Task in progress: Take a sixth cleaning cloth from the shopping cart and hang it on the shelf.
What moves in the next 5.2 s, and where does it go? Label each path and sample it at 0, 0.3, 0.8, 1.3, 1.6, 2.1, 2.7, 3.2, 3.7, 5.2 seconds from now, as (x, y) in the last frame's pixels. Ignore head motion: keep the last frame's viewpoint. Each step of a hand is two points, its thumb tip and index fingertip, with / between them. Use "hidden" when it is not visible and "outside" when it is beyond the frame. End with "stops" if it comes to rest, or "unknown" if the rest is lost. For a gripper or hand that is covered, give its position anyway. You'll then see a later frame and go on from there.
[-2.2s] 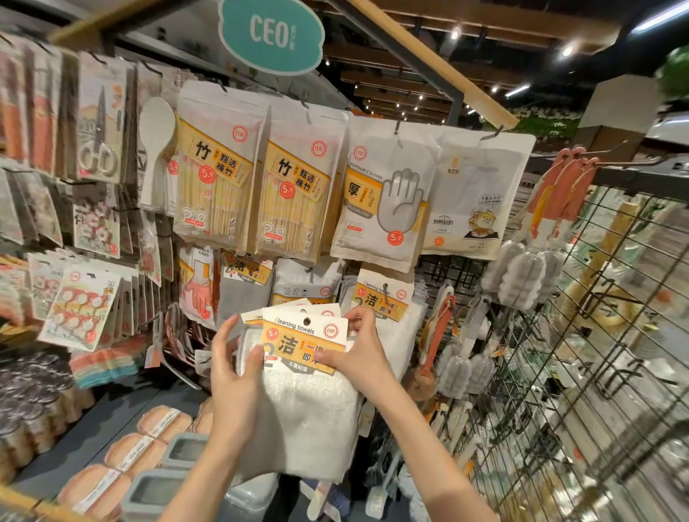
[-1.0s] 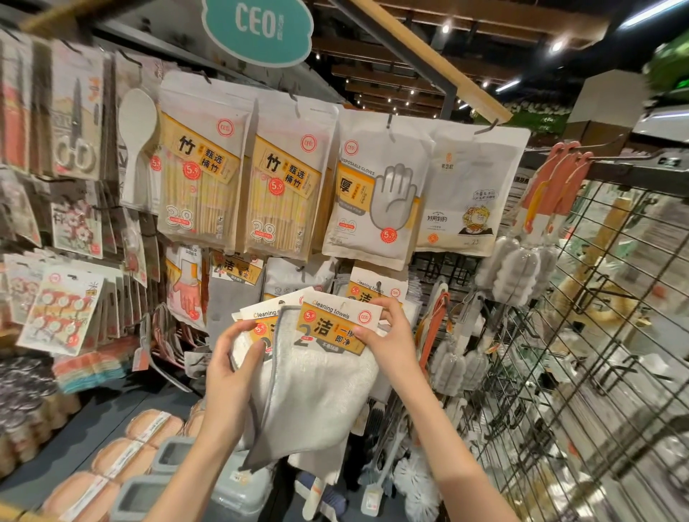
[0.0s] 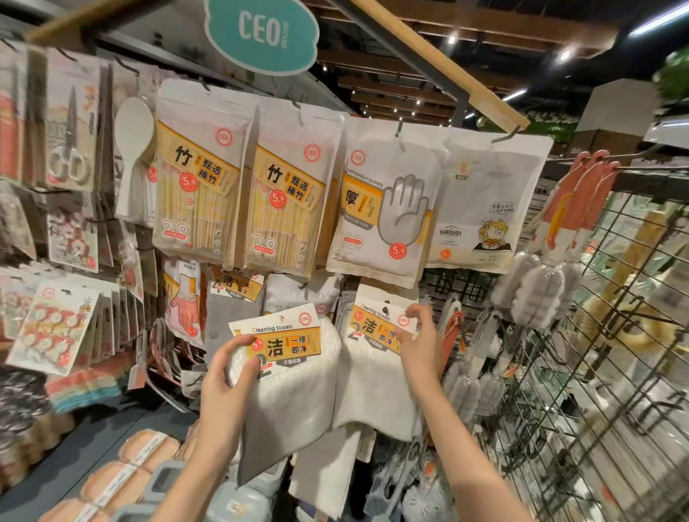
white cleaning cloth with yellow label: (377, 368) (375, 365) (377, 361) (375, 381) (387, 422) (387, 422) (387, 422) hidden hidden hidden
white cleaning cloth with yellow label: (289, 387) (290, 385) (294, 388) (294, 406) (294, 424) (292, 438) (357, 412) (377, 379) (381, 370) (385, 362)
white cleaning cloth with yellow label: hidden hidden hidden hidden hidden hidden (265, 415) (281, 392) (295, 382) (308, 396)
left hand: (257, 358)/(256, 338) (259, 356)/(258, 337) (262, 356)/(260, 335) (263, 367)/(261, 345) (265, 380)/(260, 355) (265, 386)/(237, 344) (262, 383)/(244, 345) (264, 383)/(246, 338) (269, 379)/(275, 348) (287, 372)/(288, 349)
right hand: (401, 331)/(402, 316) (389, 334)/(393, 314) (392, 327)/(396, 303) (375, 325)/(378, 315) (333, 335)/(338, 319) (316, 385)/(321, 342) (379, 361)/(383, 330) (403, 335)/(410, 313) (399, 327)/(400, 317) (389, 322)/(394, 310)

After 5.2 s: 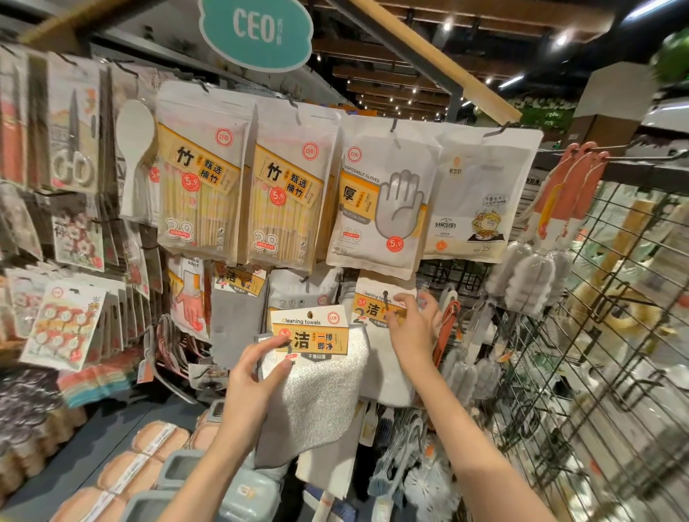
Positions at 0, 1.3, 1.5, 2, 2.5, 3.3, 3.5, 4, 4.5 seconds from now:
white cleaning cloth with yellow label: (312, 382) (373, 360) (377, 353) (380, 348) (378, 339) (379, 331) stops
left hand: (292, 361)/(292, 339) (361, 330)/(363, 303) (361, 329)/(360, 294) (369, 331)/(370, 284) (374, 331)/(369, 282) (377, 319)/(366, 285) (379, 319)/(366, 286) (377, 319)/(365, 286) (373, 335)/(367, 283)
right hand: (388, 312)/(392, 300) (401, 330)/(399, 305) (403, 325)/(401, 302) (396, 332)/(401, 293) (395, 324)/(401, 289) (396, 311)/(405, 281) (396, 309)/(406, 276) (396, 309)/(406, 276) (403, 324)/(408, 286)

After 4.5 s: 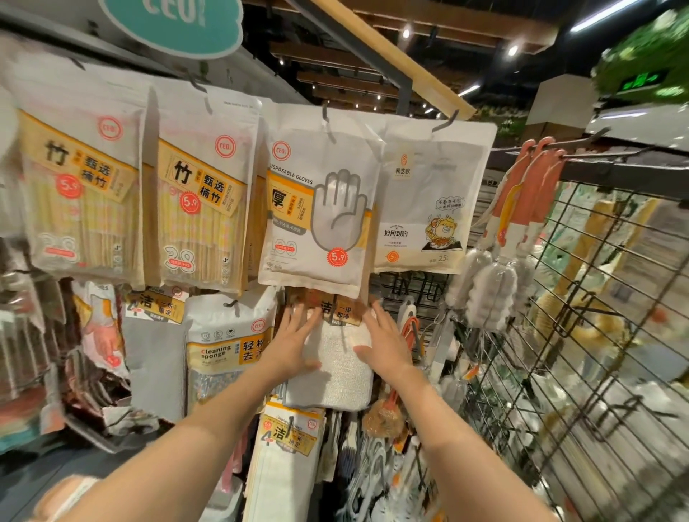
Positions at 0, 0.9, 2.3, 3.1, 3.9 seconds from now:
narrow white towel pack: (283, 463) (287, 481) (282, 482) (284, 479) (291, 463)
left hand: (321, 362)/(314, 302) (278, 465)/(276, 393) (289, 456)/(291, 397) (294, 451)/(293, 402) (290, 479)/(286, 420)
right hand: (357, 346)/(361, 302) (298, 455)/(311, 403) (282, 453)/(303, 410) (290, 447)/(307, 404) (284, 473)/(302, 426)

